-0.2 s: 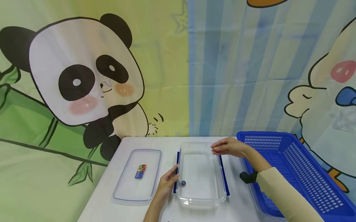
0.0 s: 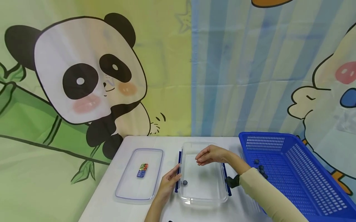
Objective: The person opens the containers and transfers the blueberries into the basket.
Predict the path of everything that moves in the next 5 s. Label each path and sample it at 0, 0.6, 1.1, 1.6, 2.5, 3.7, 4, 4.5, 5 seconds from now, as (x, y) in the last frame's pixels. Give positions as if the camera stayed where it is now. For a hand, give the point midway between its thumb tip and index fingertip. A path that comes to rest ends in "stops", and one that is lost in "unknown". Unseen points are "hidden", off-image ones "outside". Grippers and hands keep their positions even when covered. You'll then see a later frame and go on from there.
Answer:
blueberry: (185, 183) (185, 183) (185, 185) (194, 174) (212, 153) (267, 169) stops
right hand: (197, 161) (186, 181) (185, 183) (183, 185) (213, 153) (270, 170) (269, 170) (269, 169) (270, 167)

